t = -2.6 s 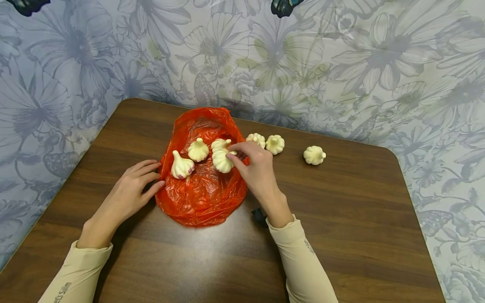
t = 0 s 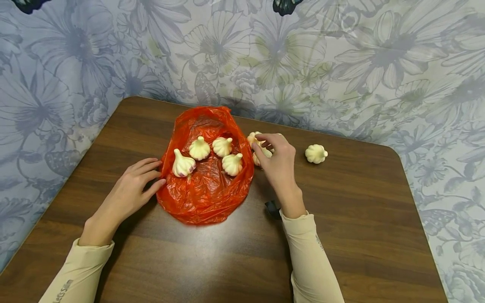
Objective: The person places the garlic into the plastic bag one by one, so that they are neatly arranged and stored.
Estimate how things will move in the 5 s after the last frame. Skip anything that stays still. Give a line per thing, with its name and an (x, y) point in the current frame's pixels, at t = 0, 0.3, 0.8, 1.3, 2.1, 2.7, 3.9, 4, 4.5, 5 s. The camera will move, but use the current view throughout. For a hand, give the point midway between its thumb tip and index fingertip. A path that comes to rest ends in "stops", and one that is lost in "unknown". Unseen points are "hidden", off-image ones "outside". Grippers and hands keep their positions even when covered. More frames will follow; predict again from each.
white garlic bulb: (315, 153) (315, 153) (315, 153) (315, 153) (316, 153) (313, 147) (275, 144) (271, 144) (237, 152) (212, 158)
right hand: (254, 140) (268, 139) (309, 139) (323, 145) (329, 147) (327, 140) (288, 136) (284, 137) (245, 145) (215, 152)

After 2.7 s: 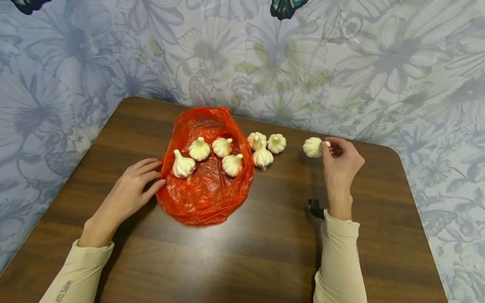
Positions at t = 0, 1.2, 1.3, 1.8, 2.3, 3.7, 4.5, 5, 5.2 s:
white garlic bulb: (313, 147) (276, 144) (272, 144) (237, 152) (212, 159) (210, 169) stops
right hand: (327, 141) (288, 137) (284, 137) (245, 145) (215, 153) (210, 161) (264, 139) (262, 145) (262, 145)

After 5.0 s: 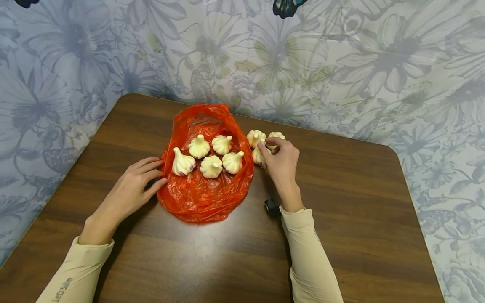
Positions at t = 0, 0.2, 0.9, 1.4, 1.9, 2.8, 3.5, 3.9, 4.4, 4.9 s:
white garlic bulb: (259, 155) (259, 155) (260, 153) (260, 146) (228, 154) (192, 185) (190, 190) stops
right hand: (261, 142) (262, 142) (266, 139) (267, 132) (230, 142) (189, 179) (185, 186) (198, 172) (244, 144) (276, 135)

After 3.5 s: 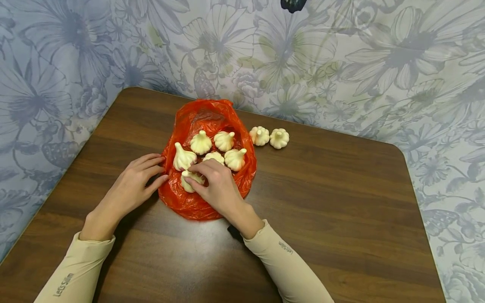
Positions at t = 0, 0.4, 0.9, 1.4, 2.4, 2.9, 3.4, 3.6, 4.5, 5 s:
white garlic bulb: (279, 138) (279, 138) (279, 138) (279, 138) (278, 140) (279, 136) (266, 134) (259, 138) (229, 167) (214, 183)
right hand: (185, 176) (199, 161) (246, 135) (279, 128) (281, 131) (285, 125) (273, 122) (265, 125) (228, 158) (207, 177)

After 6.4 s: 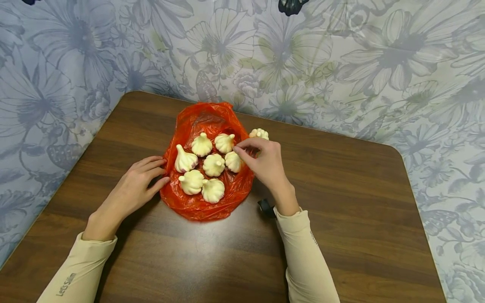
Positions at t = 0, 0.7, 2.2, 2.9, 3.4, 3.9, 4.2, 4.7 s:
white garlic bulb: (259, 135) (257, 136) (261, 135) (250, 134) (239, 159) (234, 180) (233, 182) hidden
right hand: (235, 149) (259, 137) (264, 128) (255, 127) (241, 153) (231, 176) (229, 179) unknown

